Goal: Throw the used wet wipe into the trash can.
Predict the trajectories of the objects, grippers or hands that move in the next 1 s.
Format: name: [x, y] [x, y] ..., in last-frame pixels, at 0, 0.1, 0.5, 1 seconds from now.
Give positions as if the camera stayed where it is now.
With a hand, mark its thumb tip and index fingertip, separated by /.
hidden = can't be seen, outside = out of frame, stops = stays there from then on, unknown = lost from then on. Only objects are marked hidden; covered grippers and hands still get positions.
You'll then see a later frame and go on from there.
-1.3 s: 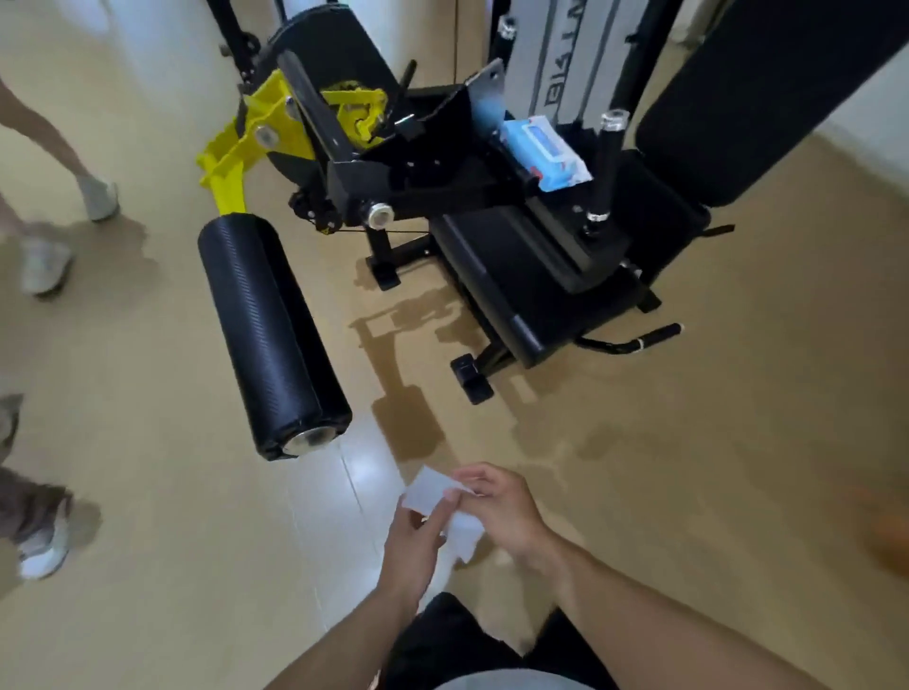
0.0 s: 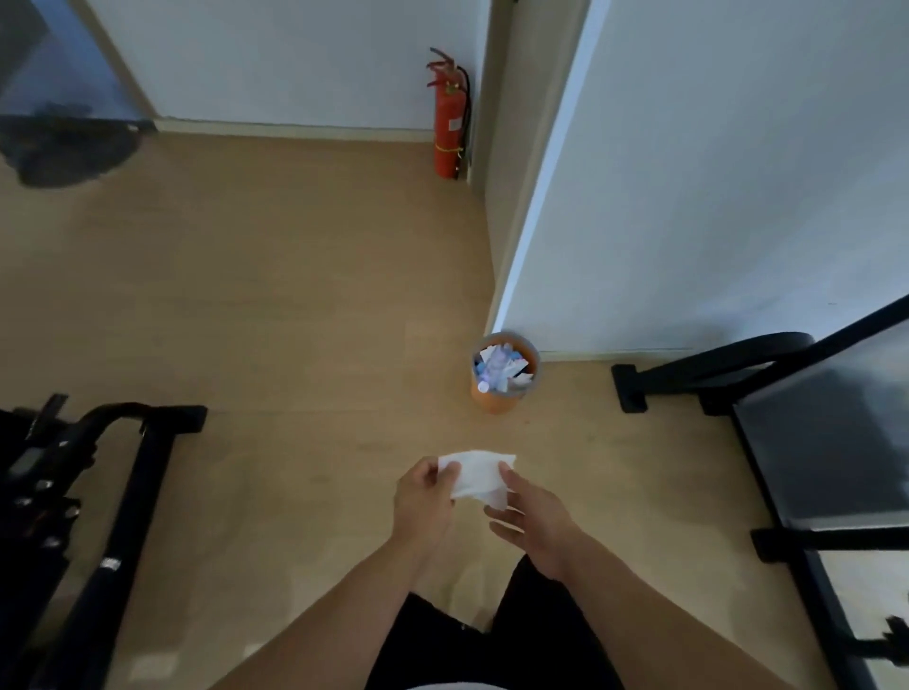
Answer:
white used wet wipe: [477, 475] [488, 437] [531, 330] [532, 352]
left hand: [455, 464]/[456, 478] [469, 428]/[466, 442] [520, 323]/[515, 342] [508, 319]/[501, 320]
right hand: [497, 467]/[488, 482] [509, 430]/[501, 444] [534, 334]/[534, 341] [538, 350]/[540, 357]

